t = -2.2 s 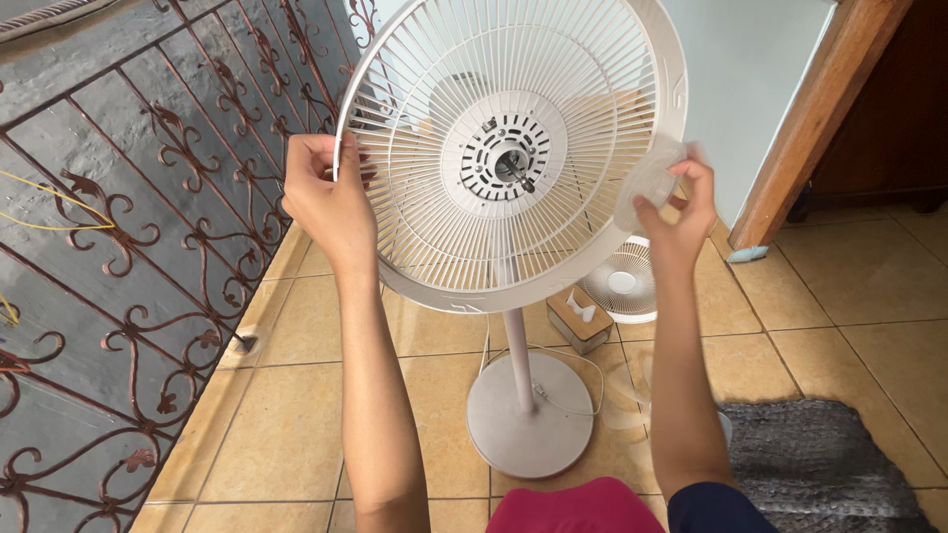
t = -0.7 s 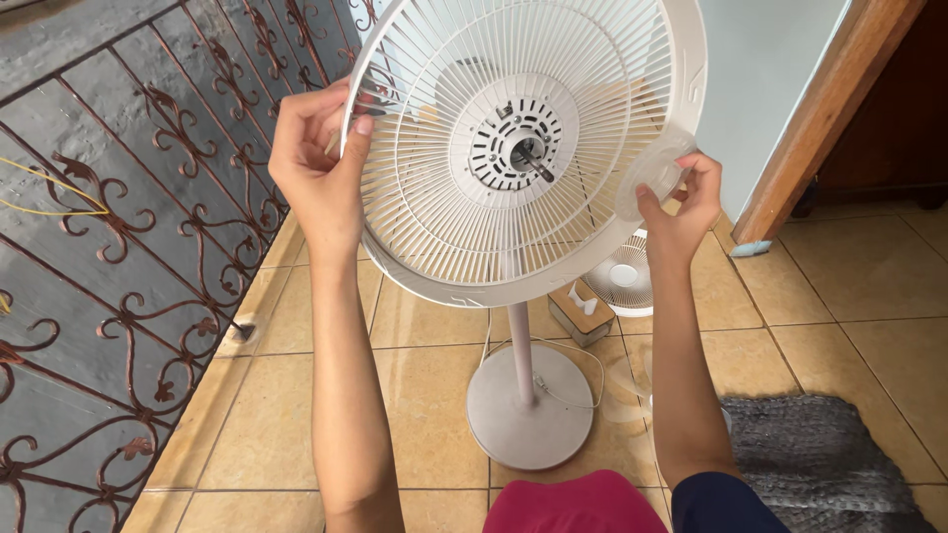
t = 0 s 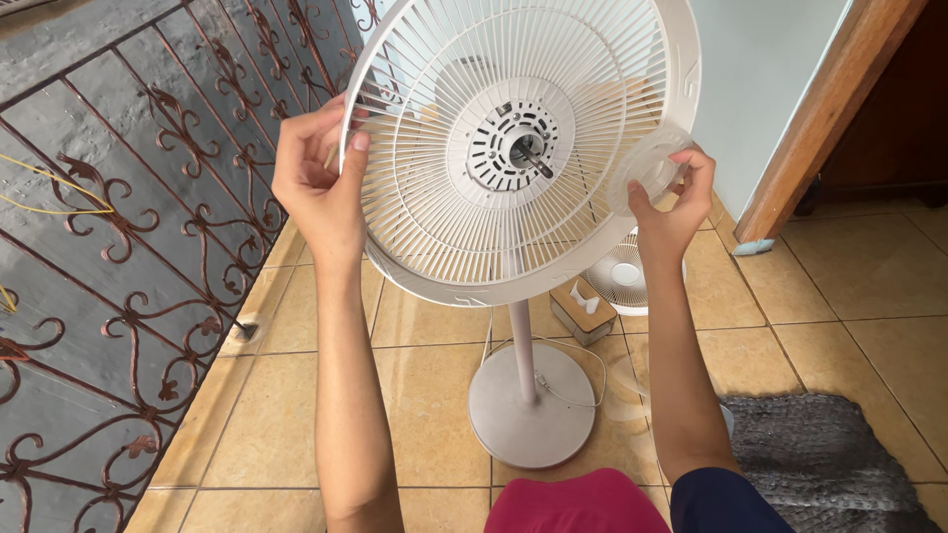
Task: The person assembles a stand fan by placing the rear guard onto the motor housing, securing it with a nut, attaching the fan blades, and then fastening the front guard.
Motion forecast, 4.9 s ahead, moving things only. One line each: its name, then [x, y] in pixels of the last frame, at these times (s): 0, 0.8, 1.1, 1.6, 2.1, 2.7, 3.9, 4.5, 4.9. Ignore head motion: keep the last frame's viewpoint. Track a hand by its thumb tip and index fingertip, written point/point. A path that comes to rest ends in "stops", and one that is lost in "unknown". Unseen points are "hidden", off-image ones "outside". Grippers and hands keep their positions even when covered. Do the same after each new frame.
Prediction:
translucent round guard nut: [649, 173] [655, 162] [653, 163] [647, 154] [645, 152] [650, 165] [631, 164] [600, 179] [536, 149]
left hand: [367, 133]/[343, 111] [365, 134]/[341, 114] [361, 134]/[338, 116] [359, 143]/[335, 105] [357, 143]/[340, 85] [362, 139]/[348, 80] [476, 174]/[481, 115] [527, 177]/[501, 115] [499, 161]/[464, 108]
right hand: [629, 183]/[673, 159] [633, 180]/[678, 154] [631, 179]/[676, 152] [623, 169]/[668, 143] [622, 165]/[667, 141] [624, 176]/[671, 156] [609, 174]/[650, 159] [585, 192]/[625, 155] [534, 178]/[542, 130]

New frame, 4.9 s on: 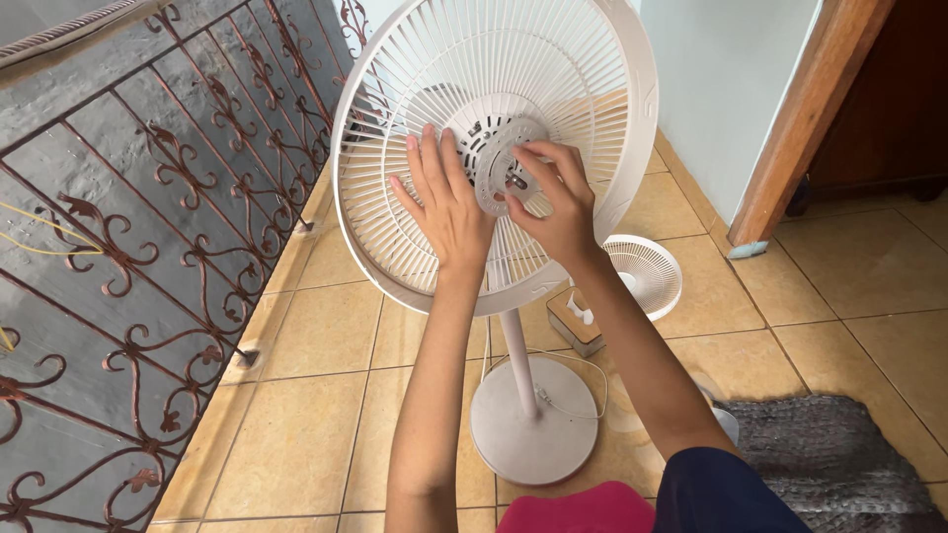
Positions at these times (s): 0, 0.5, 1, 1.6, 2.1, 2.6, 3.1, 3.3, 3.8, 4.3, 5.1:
left hand: [481, 179]/[443, 131] [499, 207]/[444, 129] [503, 208]/[444, 131] [500, 212]/[445, 131] [501, 207]/[444, 130] [500, 211]/[445, 130] [500, 210]/[442, 129] [493, 212]/[442, 130] [502, 218]/[447, 130] [502, 210]/[449, 130] [495, 207]/[449, 132]
right hand: [513, 193]/[517, 149] [501, 194]/[492, 151] [509, 196]/[488, 158] [496, 194]/[491, 153] [481, 187]/[509, 152] [488, 193]/[500, 150] [501, 195]/[495, 150] [490, 202]/[501, 151] [518, 193]/[479, 171] [508, 198]/[487, 164] [484, 187]/[517, 160]

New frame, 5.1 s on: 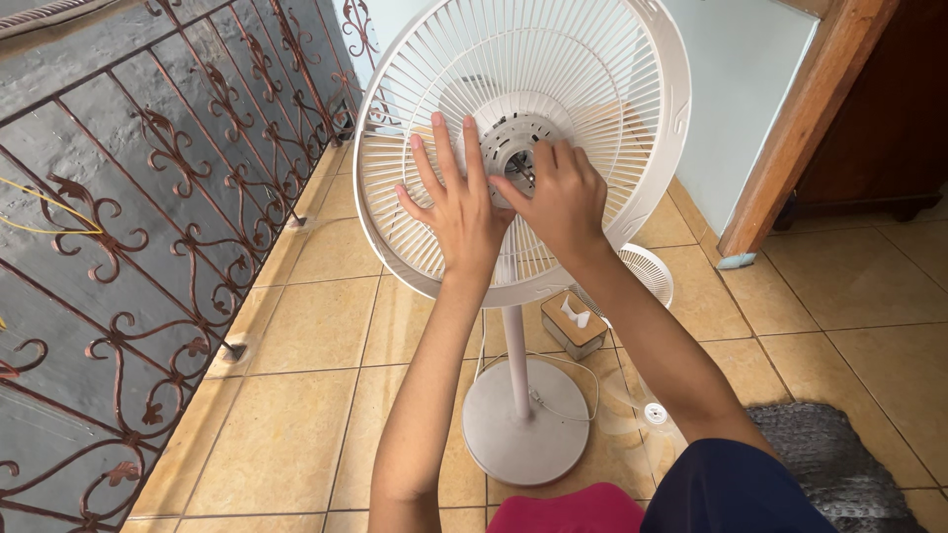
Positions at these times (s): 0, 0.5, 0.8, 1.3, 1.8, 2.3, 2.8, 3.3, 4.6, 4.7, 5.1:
left hand: [508, 201]/[469, 123] [515, 201]/[466, 118] [518, 202]/[466, 119] [518, 209]/[465, 126] [513, 211]/[464, 126] [512, 208]/[461, 123] [514, 212]/[461, 130] [518, 216]/[461, 132] [496, 174]/[467, 136] [497, 182]/[467, 139] [503, 190]/[471, 143]
right hand: [498, 180]/[534, 154] [510, 187]/[546, 154] [521, 191]/[548, 158] [545, 202]/[558, 147] [543, 197]/[539, 144] [548, 216]/[552, 164] [508, 192]/[528, 164] [513, 198]/[535, 154] [500, 165]/[535, 178] [499, 177]/[540, 161] [508, 186]/[532, 151]

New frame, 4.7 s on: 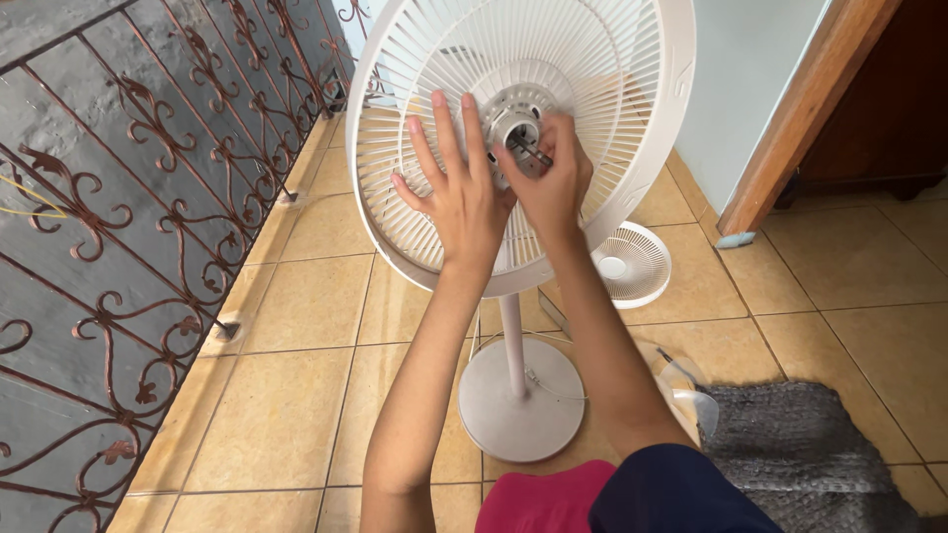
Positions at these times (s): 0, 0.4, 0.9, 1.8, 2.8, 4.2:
translucent fan blades: [665, 394] [665, 394] [665, 394] [653, 397] [716, 300] [532, 172]
small white blade cap: hidden hidden hidden [644, 408] [749, 321] [611, 230]
left hand: [498, 153]/[465, 105] [504, 162]/[470, 110] [561, 233]/[526, 187] [626, 427]/[612, 410] [680, 320]/[658, 314] [386, 255]/[302, 188]
right hand: [500, 148]/[544, 131] [509, 158]/[536, 119] [563, 223]/[604, 174] [642, 416]/[654, 389] [741, 316]/[751, 308] [569, 255]/[646, 162]

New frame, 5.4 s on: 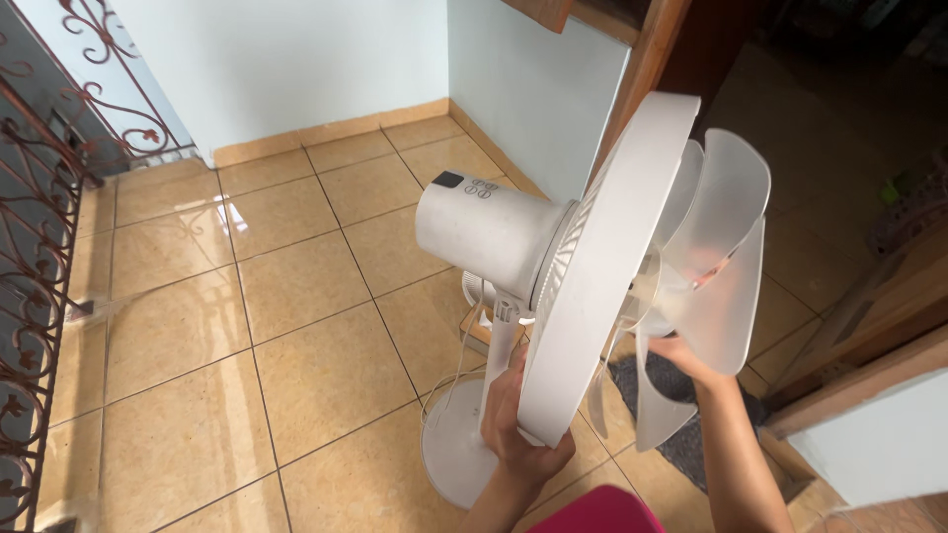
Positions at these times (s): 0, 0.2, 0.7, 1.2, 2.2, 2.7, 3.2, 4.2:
white rear fan guard: [600, 266] [606, 282] [612, 289] [592, 286] [603, 291] [606, 295] [602, 294] [599, 285]
right hand: [636, 330]/[673, 289] [628, 336]/[669, 288] [631, 333]/[671, 292] [639, 351]/[681, 279] [639, 354]/[666, 289] [651, 353]/[655, 315] [654, 341]/[666, 274] [638, 338]/[657, 263]

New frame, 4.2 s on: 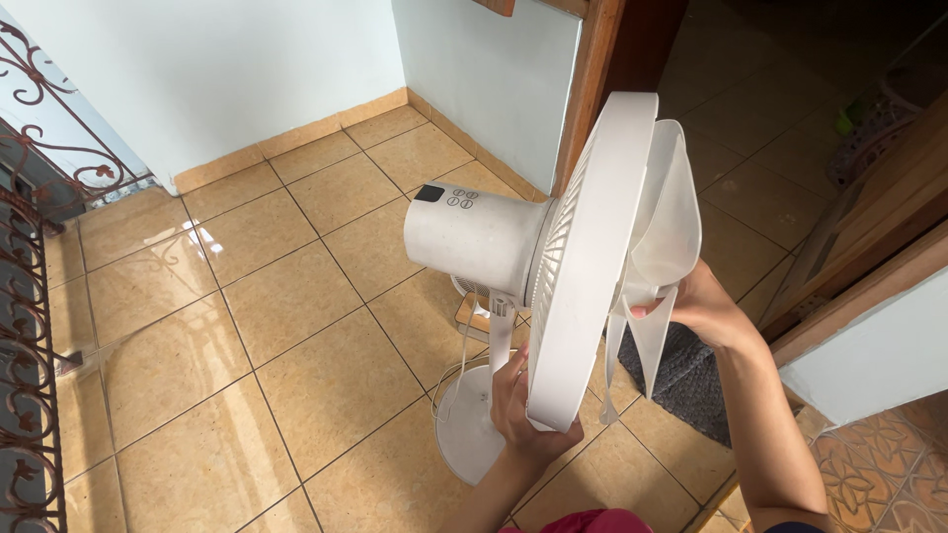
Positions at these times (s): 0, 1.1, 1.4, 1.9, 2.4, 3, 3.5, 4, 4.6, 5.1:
translucent fan blades: [652, 269] [633, 261] [635, 261] [639, 264] [637, 263] [641, 260] [636, 253] [634, 259] hidden hidden
small white blade cap: hidden [660, 270] [664, 268] [665, 267] [663, 267] [689, 251] [679, 224] [686, 225] [658, 226] [627, 242]
left hand: [563, 393]/[527, 373] [561, 394]/[517, 370] [580, 425]/[520, 334] [590, 428]/[534, 326] [584, 423]/[528, 322] [577, 432]/[525, 322] [575, 426]/[521, 324] [579, 427]/[525, 325] [582, 429]/[528, 322] [581, 437]/[527, 327]
right hand: [636, 317]/[644, 239] [613, 313]/[635, 229] [617, 318]/[639, 230] [616, 322]/[639, 230] [616, 322]/[643, 230] [677, 263]/[684, 225] [681, 213]/[672, 206] [693, 207]/[683, 199] [674, 210]/[658, 205] [637, 237]/[620, 225]

